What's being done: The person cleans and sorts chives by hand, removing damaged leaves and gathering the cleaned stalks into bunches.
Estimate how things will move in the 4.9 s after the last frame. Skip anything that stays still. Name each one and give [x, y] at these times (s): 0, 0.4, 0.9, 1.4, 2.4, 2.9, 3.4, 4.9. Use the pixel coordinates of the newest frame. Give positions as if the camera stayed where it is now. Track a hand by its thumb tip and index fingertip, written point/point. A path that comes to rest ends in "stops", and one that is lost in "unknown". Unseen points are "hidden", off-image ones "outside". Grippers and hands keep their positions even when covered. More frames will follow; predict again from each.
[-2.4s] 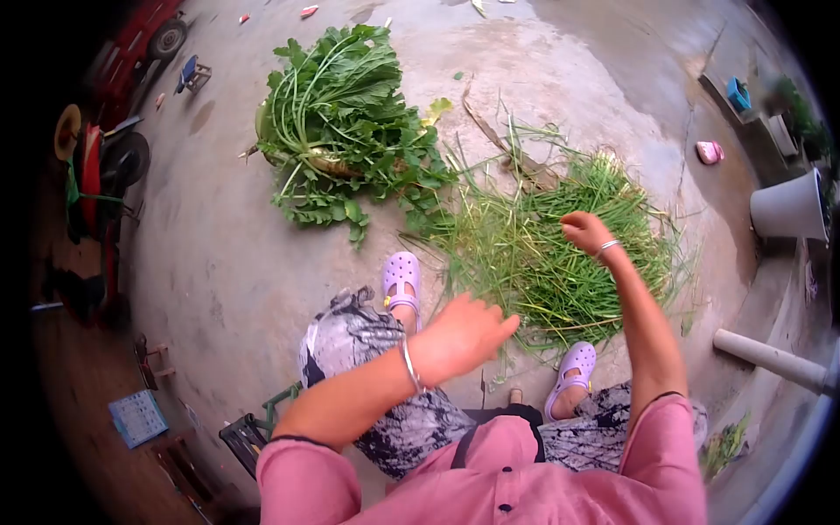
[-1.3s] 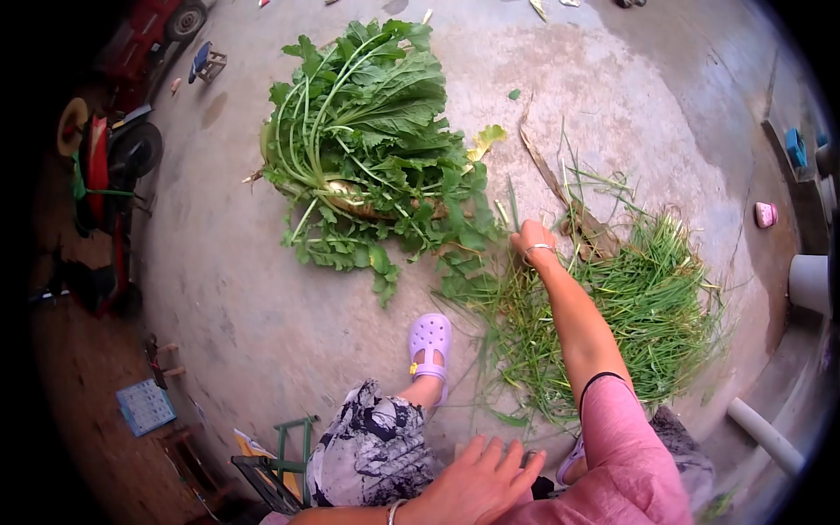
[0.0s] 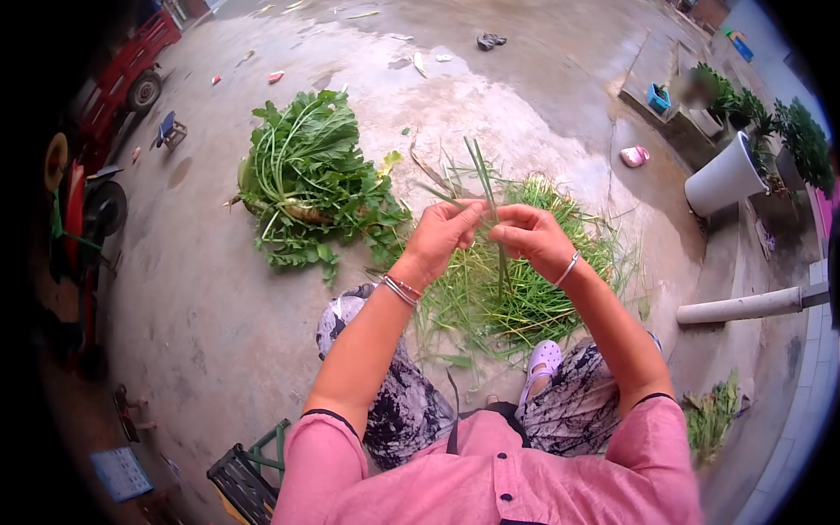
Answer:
few loose chive stalks: [483, 199] [566, 187] [453, 186] [545, 194] [650, 211] [665, 404] [626, 415] hidden
left hand: [478, 207]/[488, 206] [465, 191]/[476, 189] [458, 180]/[467, 172] [483, 219]/[485, 201] [478, 204]/[482, 204] [488, 231]/[488, 228] [486, 245]/[482, 241] [446, 289]/[453, 261]
right hand: [497, 230]/[492, 222] [564, 186]/[559, 183] [522, 206]/[506, 212] [529, 209]/[521, 220] [643, 214]/[632, 222] [661, 402]/[656, 409] [629, 406]/[629, 409] [470, 252]/[478, 240]

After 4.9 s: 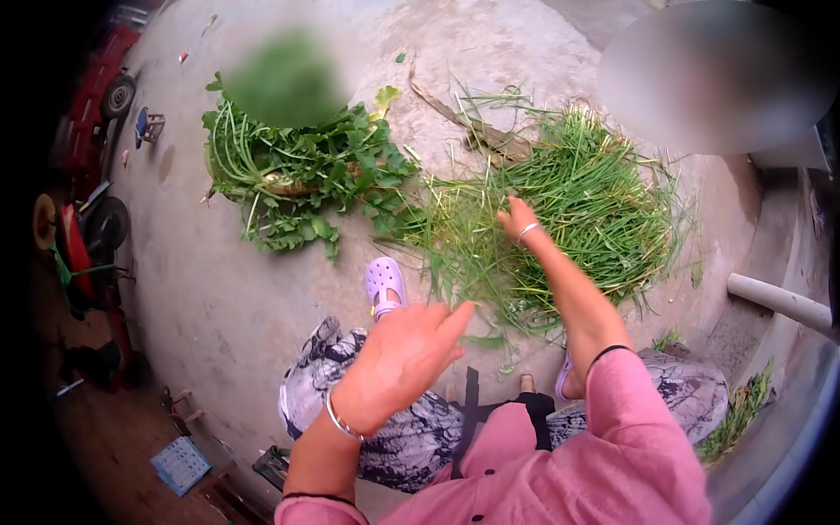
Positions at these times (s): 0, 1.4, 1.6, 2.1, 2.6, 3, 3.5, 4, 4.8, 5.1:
handful of chives: hidden [605, 190] [600, 174] [606, 178] [633, 182] [750, 159] [608, 342] [540, 304] [489, 274] [486, 271]
left hand: [454, 354]/[464, 309] [486, 336]/[504, 293] [486, 318]/[503, 282] [495, 323]/[511, 287] [494, 358]/[514, 312] [474, 343]/[484, 299] [520, 276]/[535, 248] [574, 314]/[582, 273] [508, 275]/[516, 261] [524, 288]/[523, 264]
right hand: [498, 215]/[508, 196] [609, 154]/[625, 157] [598, 146]/[627, 156] [615, 161]/[629, 160] [653, 157]/[659, 150] [781, 133]/[785, 116] [656, 243]/[641, 202] [646, 186]/[623, 171] [681, 295]/[669, 211] [695, 237]/[696, 174]

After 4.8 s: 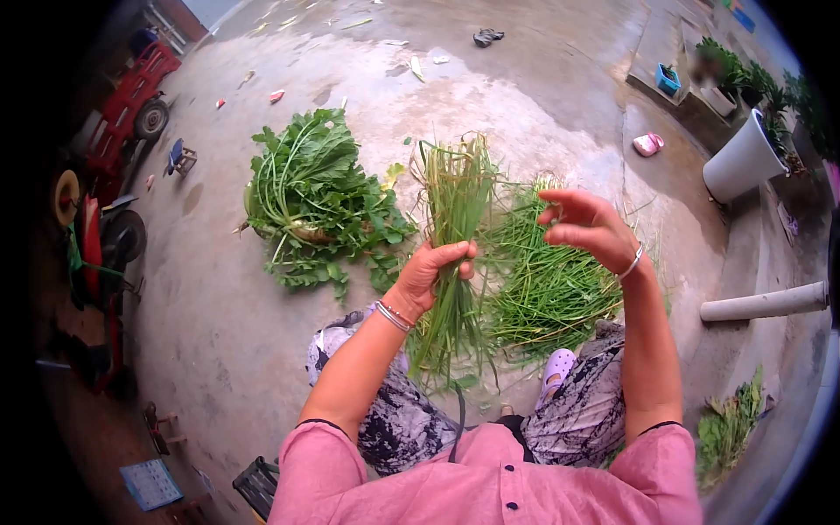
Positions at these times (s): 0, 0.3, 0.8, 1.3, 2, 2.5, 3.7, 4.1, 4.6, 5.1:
handful of chives: [453, 249] [452, 245] [471, 271] [479, 276] [416, 276] [394, 265] [510, 262] [551, 275] [571, 304] [578, 324]
large bundle of chives: [533, 233] [533, 233] [533, 233] [533, 233] [533, 233] [533, 233] [533, 233] [533, 233] [533, 233] [542, 215]
left hand: [461, 244]/[467, 240] [470, 249]/[470, 240] [505, 275]/[502, 256] [503, 287]/[502, 269] [436, 265]/[433, 255] [407, 247]/[410, 238] [454, 223]/[454, 216] [442, 232]/[451, 230] [459, 254]/[464, 250] [469, 281]/[468, 262]
right hand: [557, 233]/[542, 194] [588, 221]/[573, 180] [507, 249]/[514, 187] [556, 191]/[553, 187] [647, 170]/[646, 165] [537, 254]/[530, 243] [552, 197]/[540, 189] [594, 219]/[585, 210] [622, 266]/[623, 266] [526, 201]/[564, 194]

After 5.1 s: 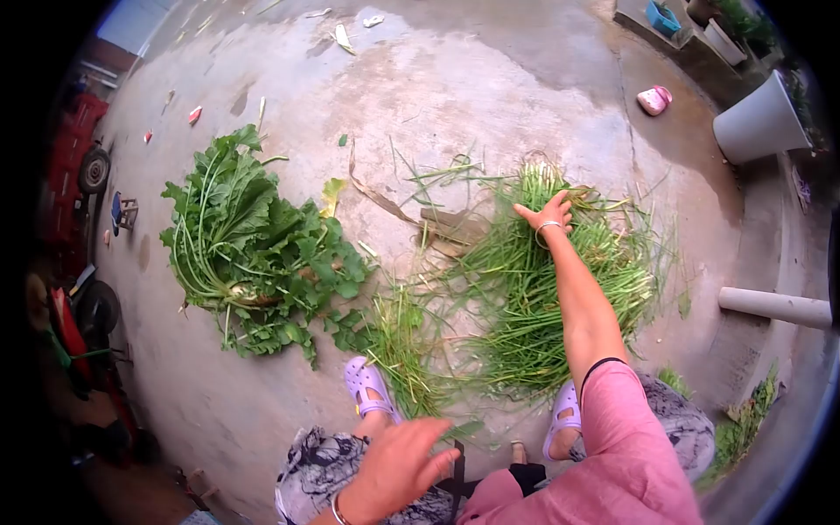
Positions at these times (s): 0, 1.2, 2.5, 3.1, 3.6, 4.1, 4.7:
large bundle of chives: [538, 223] [652, 304] [508, 335] [502, 319] stops
left hand: [451, 453]/[445, 421] [427, 497]/[426, 477] [398, 464]/[392, 439] [405, 460]/[402, 433] [408, 461]/[407, 433] [408, 467]/[408, 436] [420, 463]/[422, 433]
right hand: [516, 208]/[565, 190] [682, 258]/[703, 234] [535, 314]/[562, 290] [523, 303]/[521, 294] [470, 305]/[468, 304] [439, 313]/[439, 297] [516, 283]/[529, 284]

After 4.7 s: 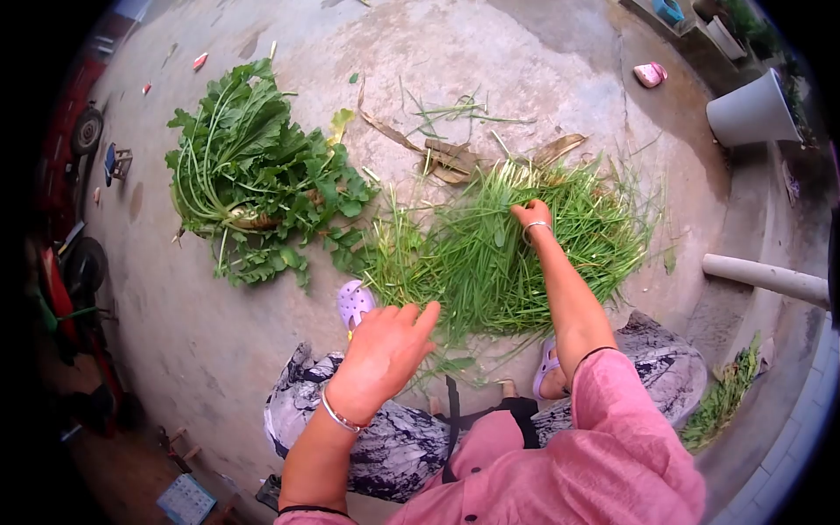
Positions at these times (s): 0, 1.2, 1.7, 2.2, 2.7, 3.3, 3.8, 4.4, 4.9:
small bunch of chives: hidden hidden hidden hidden [575, 246] [570, 230] [755, 199] [527, 354] [496, 313]
left hand: [428, 346]/[433, 307] [436, 356]/[441, 318] [435, 362]/[435, 336] [436, 365]/[439, 335] [433, 365]/[430, 337] [397, 360]/[391, 323] [398, 342]/[390, 302] [479, 354]/[499, 286] [515, 314]/[526, 296]
right hand: [513, 209]/[525, 212] [535, 211]/[536, 200] [547, 199]/[566, 202] [548, 208]/[553, 208] [541, 216]/[548, 211] [570, 193]/[574, 194] unknown

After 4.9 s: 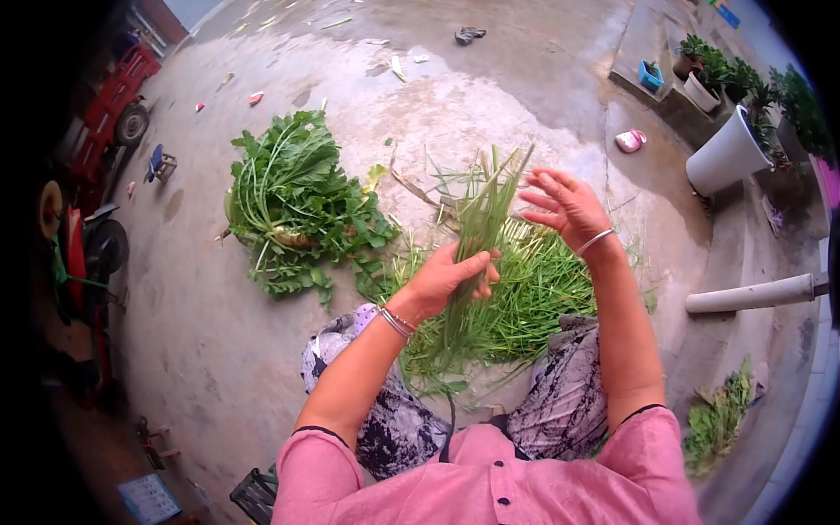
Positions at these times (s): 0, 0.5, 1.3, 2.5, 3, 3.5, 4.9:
small bunch of chives: [475, 260] [463, 257] [406, 261] [411, 265] [424, 267] [409, 260] [386, 263]
left hand: [485, 255]/[495, 254] [483, 258]/[486, 248] [406, 245]/[424, 242] [419, 248]/[425, 253] [435, 251]/[446, 247] [418, 245]/[422, 243] [391, 250]/[395, 245]
right hand: [544, 175]/[533, 173] [524, 187]/[525, 173] [632, 154]/[629, 154] [572, 165]/[568, 159] [475, 205]/[477, 204] [525, 173]/[521, 178] [473, 225]/[471, 198]

